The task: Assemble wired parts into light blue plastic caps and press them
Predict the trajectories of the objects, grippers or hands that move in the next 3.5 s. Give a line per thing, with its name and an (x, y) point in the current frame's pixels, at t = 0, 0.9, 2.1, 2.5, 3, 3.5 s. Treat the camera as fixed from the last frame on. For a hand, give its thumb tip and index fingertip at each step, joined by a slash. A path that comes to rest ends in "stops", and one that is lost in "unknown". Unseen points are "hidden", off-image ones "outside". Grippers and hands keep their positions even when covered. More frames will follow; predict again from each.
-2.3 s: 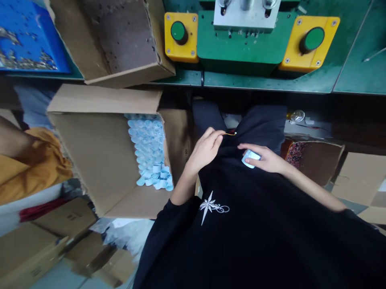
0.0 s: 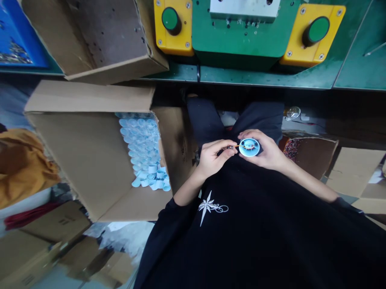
light blue plastic cap: (249, 147) (246, 149) (246, 148) (239, 142) (239, 142) (248, 134)
small motor with red and yellow wires: (232, 148) (233, 156) hidden hidden hidden hidden
left hand: (235, 150)/(238, 145) (243, 154)/(233, 158) (245, 144)/(243, 143) (243, 143)/(240, 131) (245, 142)/(241, 130) (241, 143)/(239, 127)
right hand: (240, 155)/(242, 139) (238, 157)/(238, 142) (237, 150)/(233, 137) (235, 148)/(230, 135) (238, 149)/(232, 137) (239, 143)/(247, 131)

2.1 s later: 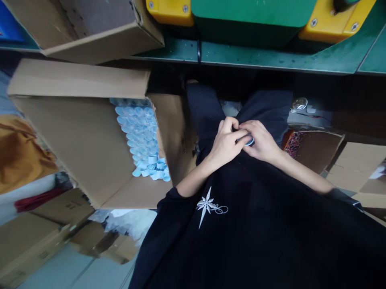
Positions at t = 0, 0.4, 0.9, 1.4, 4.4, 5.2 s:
light blue plastic cap: (250, 140) (242, 134) (242, 134) (252, 126) (233, 139) (249, 141)
left hand: (249, 137)/(246, 136) (247, 136)/(243, 122) (248, 134)/(245, 122) (244, 135)/(243, 118) (227, 154)/(228, 126) (241, 125)/(247, 119)
right hand: (240, 142)/(236, 128) (238, 140)/(233, 126) (240, 142)/(235, 129) (243, 135)/(252, 122) (246, 132)/(228, 125) (239, 138)/(237, 140)

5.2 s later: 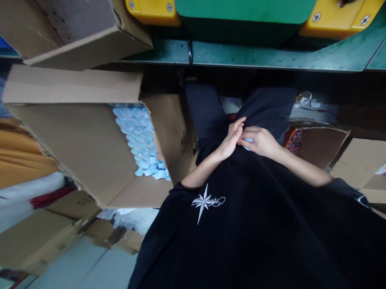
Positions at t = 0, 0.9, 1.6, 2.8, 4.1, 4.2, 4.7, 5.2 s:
light blue plastic cap: (248, 142) (263, 144) (254, 133) (252, 136) (249, 136) (248, 136) (249, 140) (256, 139)
small motor with red and yellow wires: hidden (228, 134) (232, 146) (227, 141) (230, 140) (230, 139) (229, 139) (245, 141)
left hand: (239, 126)/(245, 119) (231, 136)/(235, 125) (239, 150)/(242, 146) (236, 141)/(236, 139) (237, 135)/(233, 141) (236, 135)/(232, 141) (235, 134)/(231, 142) (247, 142)/(242, 137)
right hand: (238, 140)/(236, 141) (256, 154)/(250, 136) (246, 144)/(247, 124) (244, 143)/(242, 128) (244, 142)/(241, 126) (243, 143)/(241, 127) (242, 147)/(239, 130) (243, 148)/(244, 126)

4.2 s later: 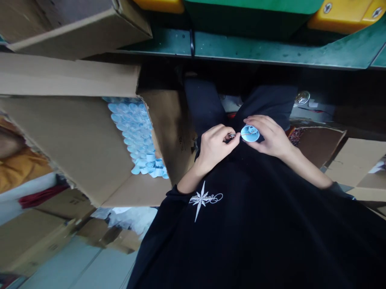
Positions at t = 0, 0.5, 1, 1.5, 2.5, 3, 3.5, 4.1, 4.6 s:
light blue plastic cap: (250, 133) (251, 137) (259, 136) (265, 136) (307, 128) (295, 126) (284, 130) (278, 132) (278, 130)
small motor with red and yellow wires: (231, 136) (231, 136) (247, 138) (255, 143) (243, 164) (252, 141) (245, 129) (263, 128) hidden
left hand: (238, 133)/(233, 139) (237, 131)/(233, 139) (249, 139)/(245, 134) (262, 144)/(257, 138) (247, 176)/(279, 150) (270, 151)/(268, 135) (259, 132)/(256, 122) (272, 135)/(267, 118) (283, 127)/(273, 127)
right hand: (244, 140)/(243, 124) (243, 144)/(241, 127) (245, 145)/(247, 123) (248, 146)/(252, 121) (298, 154)/(274, 120) (265, 136)/(286, 109) (264, 133)/(273, 114) (260, 133)/(267, 116) (266, 122)/(267, 111)

